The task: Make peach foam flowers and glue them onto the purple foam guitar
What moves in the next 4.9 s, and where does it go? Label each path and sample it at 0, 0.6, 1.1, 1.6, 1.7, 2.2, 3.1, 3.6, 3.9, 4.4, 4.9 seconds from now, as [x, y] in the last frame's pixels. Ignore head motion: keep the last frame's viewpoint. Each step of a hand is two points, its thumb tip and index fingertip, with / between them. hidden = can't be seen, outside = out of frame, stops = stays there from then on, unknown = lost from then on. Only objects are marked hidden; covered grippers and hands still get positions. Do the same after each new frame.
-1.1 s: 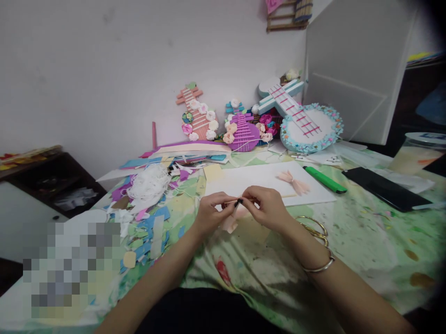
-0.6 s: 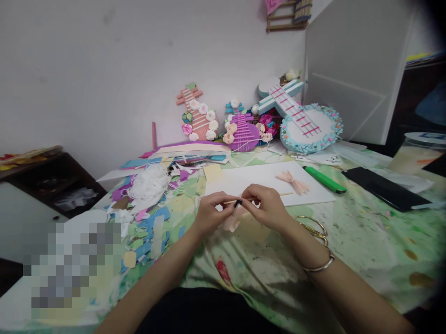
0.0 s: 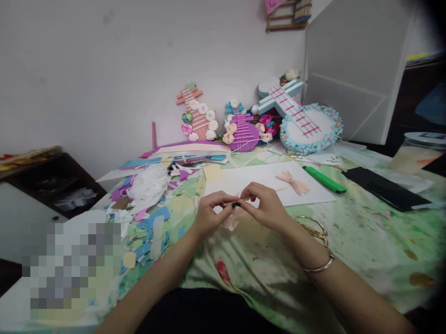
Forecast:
peach foam piece on a thin stick: [233, 213] [233, 210] [234, 201] [235, 199] [235, 199] [234, 200] [231, 211] [230, 212] [229, 212] [228, 213] [229, 205]
left hand: [233, 204]/[240, 201] [232, 203]/[238, 199] [230, 203]/[235, 195] [230, 203]/[230, 202] [230, 203]/[231, 203] [229, 204]/[232, 204] [231, 198]/[235, 193] [231, 198]/[230, 196] [231, 197]/[227, 197] [230, 195]/[226, 196] [222, 192]/[224, 188]

